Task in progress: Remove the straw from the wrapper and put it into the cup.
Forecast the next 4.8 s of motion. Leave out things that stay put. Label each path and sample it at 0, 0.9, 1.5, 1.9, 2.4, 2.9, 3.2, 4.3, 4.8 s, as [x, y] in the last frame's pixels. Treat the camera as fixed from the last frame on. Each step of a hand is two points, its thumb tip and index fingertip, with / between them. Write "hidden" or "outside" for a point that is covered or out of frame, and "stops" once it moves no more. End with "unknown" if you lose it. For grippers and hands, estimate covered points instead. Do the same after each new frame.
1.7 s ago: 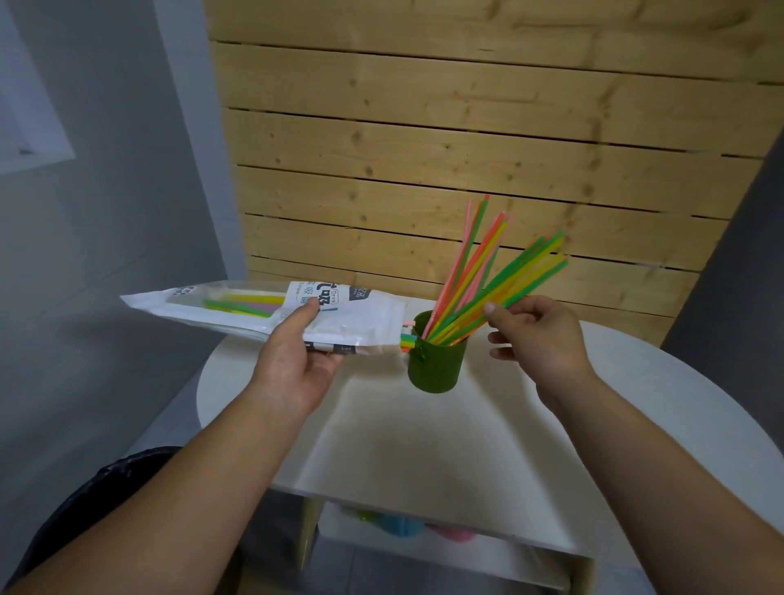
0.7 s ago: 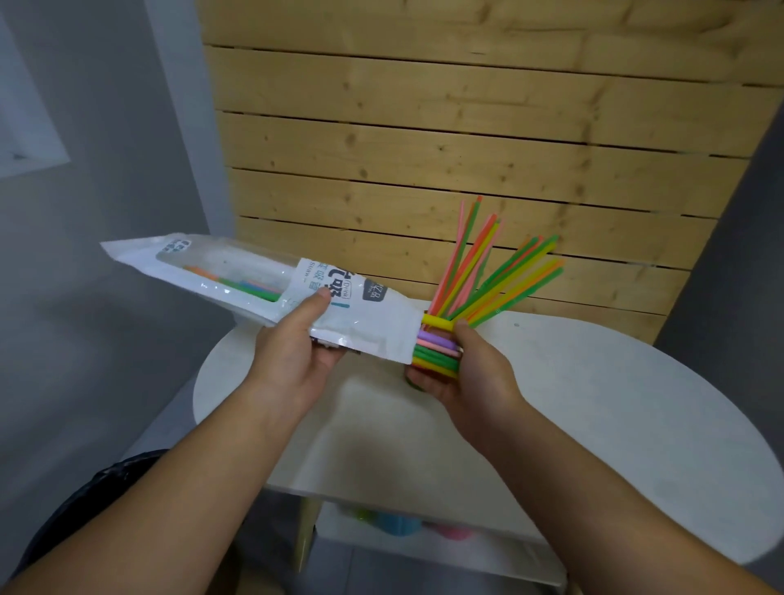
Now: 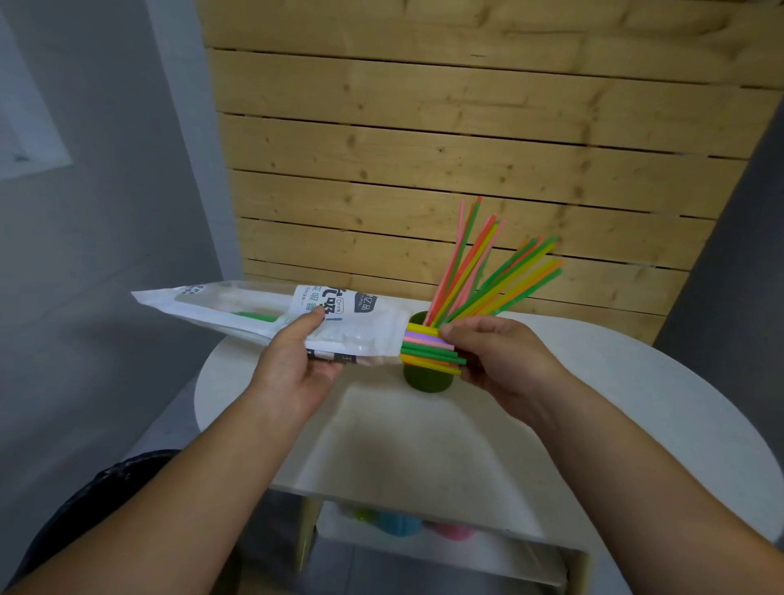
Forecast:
white plastic straw wrapper: [282, 319] [255, 326] [276, 326] [282, 327] [277, 320] [279, 321] [264, 321] [249, 327] [248, 329]
yellow and purple straw bunch: [426, 335] [496, 308] [484, 316] [473, 315] [491, 312] stops
green and pale pink straw bunch: [429, 351] [395, 336] [419, 357] [423, 357] [415, 350] [411, 352] [420, 336] [478, 313] [530, 304]
yellow and orange straw bunch: [429, 364] [398, 350] [416, 370] [420, 371] [417, 365] [419, 367] [411, 355] [399, 344] [398, 346]
left hand: [335, 312]/[333, 301] [308, 315]/[308, 305] [329, 321]/[330, 313] [333, 319]/[334, 311] [330, 312]/[329, 303] [331, 315]/[331, 306] [318, 311]/[316, 301] [306, 315]/[308, 304] [304, 317]/[304, 310]
right hand: [436, 329]/[436, 336] [546, 304]/[550, 296] [512, 285]/[514, 293] [489, 289]/[491, 297] [429, 347]/[431, 336] [425, 352]/[423, 346] [460, 337]/[460, 330] [525, 294]/[504, 306] [583, 272]/[556, 290]

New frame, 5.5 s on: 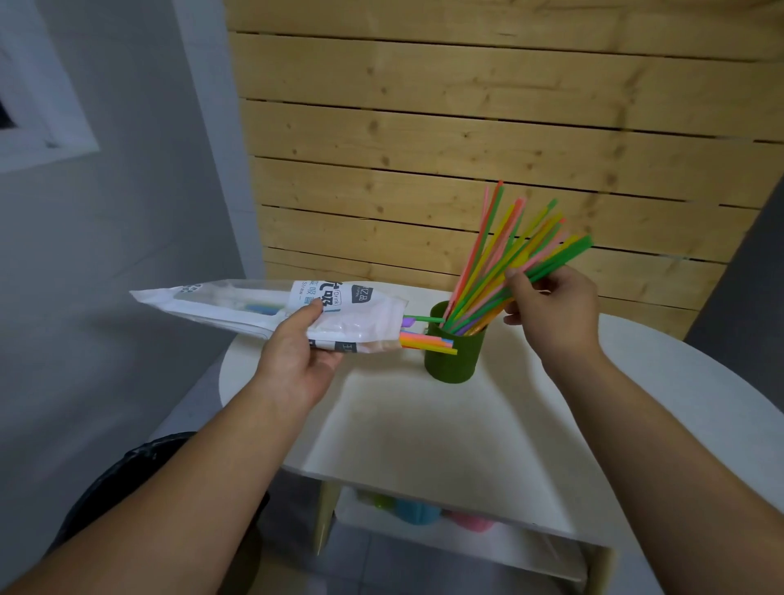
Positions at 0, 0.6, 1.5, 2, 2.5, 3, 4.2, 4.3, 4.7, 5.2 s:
white plastic straw wrapper: [279, 313] [284, 309] [308, 309] [306, 313] [311, 312] [307, 311] [284, 315] [280, 315] [282, 317] [292, 316]
purple, blue and pink straw bunch: hidden [428, 329] [444, 336] [448, 333] [466, 329] [473, 325] [530, 303] [541, 302] [589, 298] [575, 304]
yellow and orange straw bunch: [429, 346] [434, 346] [454, 361] [448, 364] [456, 369] [455, 366] [427, 334] [423, 332] [425, 331] [434, 334]
left hand: [334, 303]/[334, 296] [339, 300]/[339, 290] [361, 304]/[361, 294] [358, 307]/[354, 294] [363, 308]/[357, 300] [361, 304]/[363, 297] [334, 303]/[336, 297] [330, 301]/[333, 296] [334, 304]/[336, 298] [343, 303]/[347, 298]
right hand: [512, 269]/[511, 277] [491, 307]/[519, 322] [456, 329]/[456, 324] [465, 313]/[468, 316] [451, 322]/[446, 316] [476, 310]/[472, 313] [558, 283]/[543, 291] [572, 282]/[558, 290] [620, 274]/[608, 285] [613, 282]/[606, 293]

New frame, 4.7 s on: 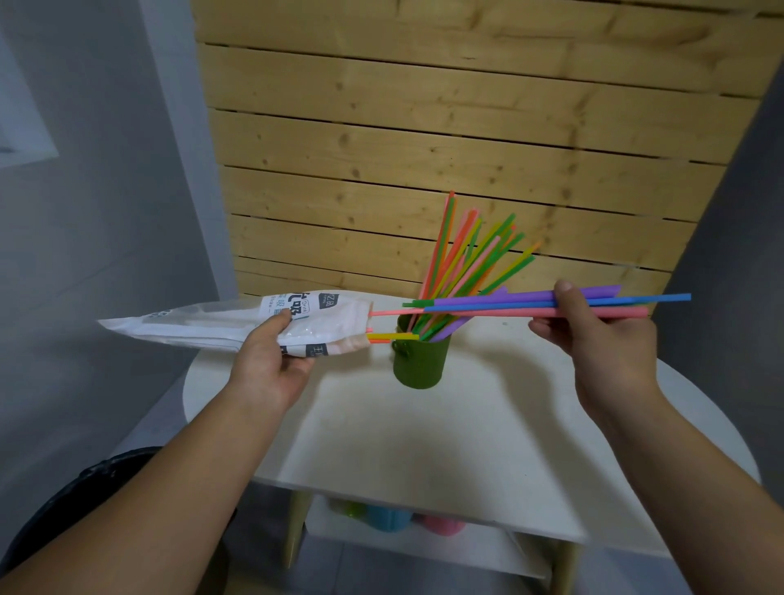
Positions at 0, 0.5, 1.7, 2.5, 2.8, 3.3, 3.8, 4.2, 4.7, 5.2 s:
white plastic straw wrapper: [249, 325] [259, 324] [269, 328] [246, 329] [241, 328] [273, 333] [265, 334] [271, 336] [275, 336] [266, 338]
purple, blue and pink straw bunch: [539, 303] [528, 309] [524, 309] [555, 315] [567, 317] [603, 340] [629, 344] [642, 349] [587, 311] [489, 282]
yellow and orange straw bunch: [392, 337] [401, 341] [401, 347] [388, 337] [384, 334] [416, 350] [412, 347] [420, 355] [421, 359] [410, 362]
left hand: [302, 312]/[304, 306] [310, 311]/[314, 306] [320, 323]/[320, 314] [306, 317]/[304, 310] [301, 315]/[299, 309] [332, 324]/[328, 317] [326, 324]/[322, 316] [334, 327]/[330, 319] [336, 330]/[331, 322] [323, 328]/[322, 321]
right hand: [566, 281]/[556, 291] [561, 288]/[554, 299] [558, 283]/[552, 296] [591, 298]/[587, 305] [602, 302]/[596, 311] [646, 328]/[636, 340] [674, 335]/[663, 345] [698, 334]/[686, 348] [604, 277]/[596, 297] [486, 252]/[485, 273]

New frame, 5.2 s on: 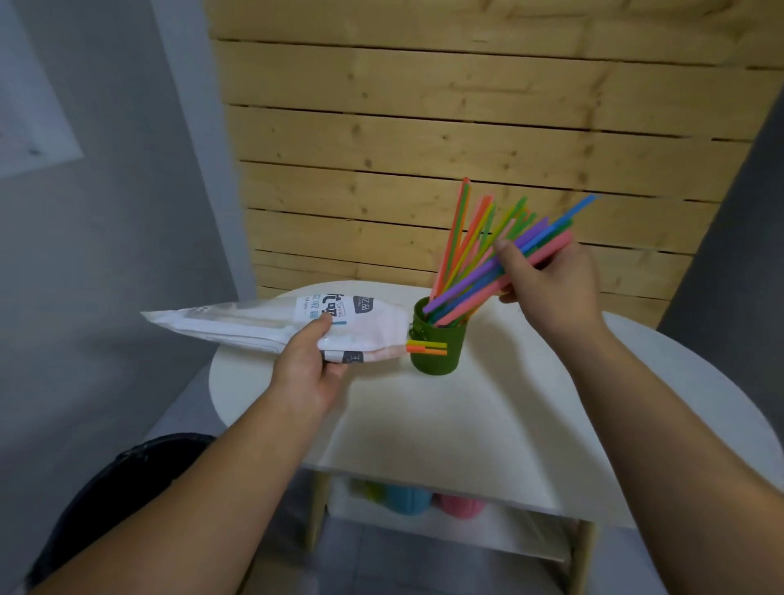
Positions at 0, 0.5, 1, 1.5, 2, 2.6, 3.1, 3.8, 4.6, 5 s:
white plastic straw wrapper: [287, 326] [295, 322] [286, 309] [273, 309] [286, 317] [260, 324] [265, 322] [275, 319] [242, 322] [256, 316]
purple, blue and pink straw bunch: [505, 266] [478, 281] [491, 278] [491, 278] [491, 278] [491, 278] [491, 278] [491, 278] [491, 278] hidden
yellow and orange straw bunch: [426, 348] [432, 349] [437, 343] [444, 325] [467, 312] [503, 298] [496, 306] [503, 305] [562, 276] [491, 289]
thick green and pink straw bunch: hidden hidden hidden hidden hidden [429, 314] [430, 316] [415, 322] [382, 310] [401, 316]
left hand: [341, 316]/[339, 309] [347, 313]/[344, 308] [346, 297]/[342, 288] [331, 300]/[329, 289] [340, 308]/[337, 300] [315, 313]/[311, 305] [322, 308]/[319, 301] [329, 308]/[325, 303] [301, 306]/[295, 302] [313, 303]/[310, 298]
right hand: [502, 237]/[500, 258] [459, 279]/[467, 284] [446, 320]/[441, 340] [454, 318]/[449, 316] [446, 297]/[430, 308] [539, 279]/[523, 290] [524, 290]/[505, 299] [530, 287]/[513, 298] [584, 246]/[568, 276] [476, 278]/[477, 286]

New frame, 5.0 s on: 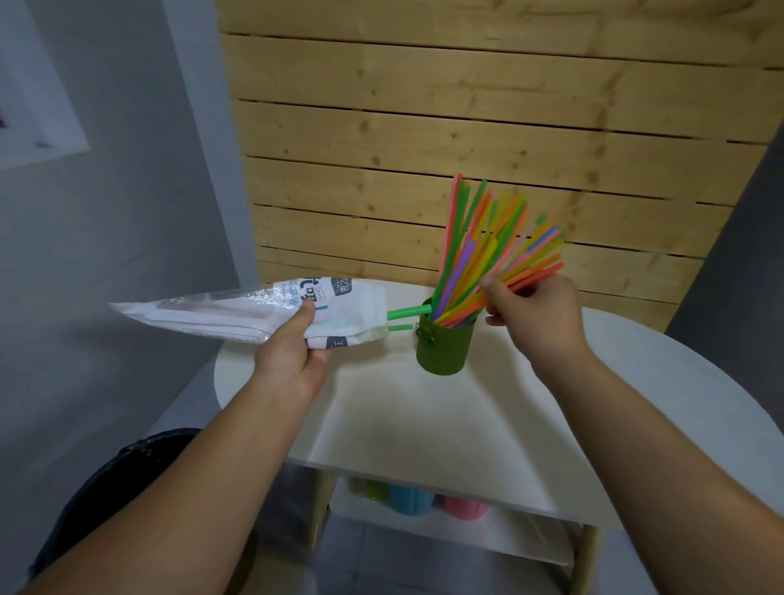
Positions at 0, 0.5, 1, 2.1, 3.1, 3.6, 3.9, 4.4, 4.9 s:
white plastic straw wrapper: [262, 313] [276, 315] [275, 312] [255, 273] [272, 299] [276, 313] [293, 322] [286, 321] [272, 325]
thick green and pink straw bunch: [408, 315] [421, 321] [422, 322] [237, 267] [423, 342] [445, 338] [464, 326] [499, 307] [564, 287]
single orange straw: hidden hidden hidden hidden [407, 368] [412, 359] [418, 364] [406, 340] [400, 335]
left hand: [320, 301]/[316, 296] [332, 302]/[327, 296] [332, 301]/[325, 293] [327, 312]/[325, 281] [319, 312]/[316, 294] [327, 318]/[323, 305] [336, 324]/[337, 315] [324, 321]/[325, 312] [319, 322]/[319, 313]
right hand: [486, 278]/[488, 287] [457, 288]/[459, 302] [456, 334]/[493, 332] [398, 330]/[369, 334] [436, 328]/[436, 335] [433, 327]/[422, 330] [439, 317]/[421, 328] [513, 290]/[493, 296] [579, 274]/[569, 274]

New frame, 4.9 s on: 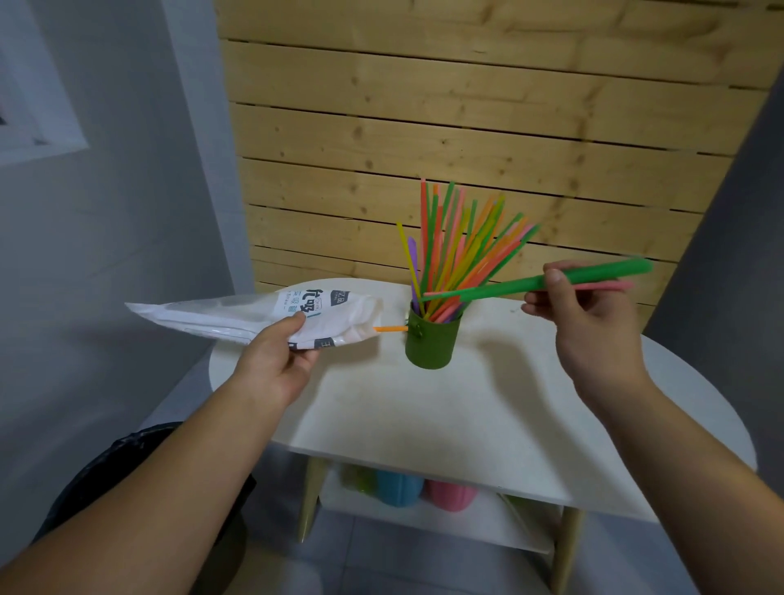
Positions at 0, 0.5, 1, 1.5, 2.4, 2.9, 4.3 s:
white plastic straw wrapper: [267, 318] [285, 317] [283, 318] [283, 318] [282, 315] [277, 313] [262, 324]
thick green and pink straw bunch: [539, 282] [489, 285] [468, 292] [472, 289] [464, 296] stops
single orange straw: [390, 329] [406, 349] [405, 356] [406, 359] [406, 357] [402, 350] [533, 294]
left hand: [312, 315]/[312, 307] [327, 321]/[327, 312] [325, 322]/[325, 314] [324, 320]/[324, 311] [325, 318]/[324, 309] [323, 315]/[322, 306] [311, 316]/[309, 313]
right hand: [554, 270]/[545, 270] [481, 278]/[480, 286] [453, 289]/[456, 296] [461, 284]/[463, 288] [437, 332]/[465, 325] [412, 330]/[403, 354] [563, 278]/[551, 286]

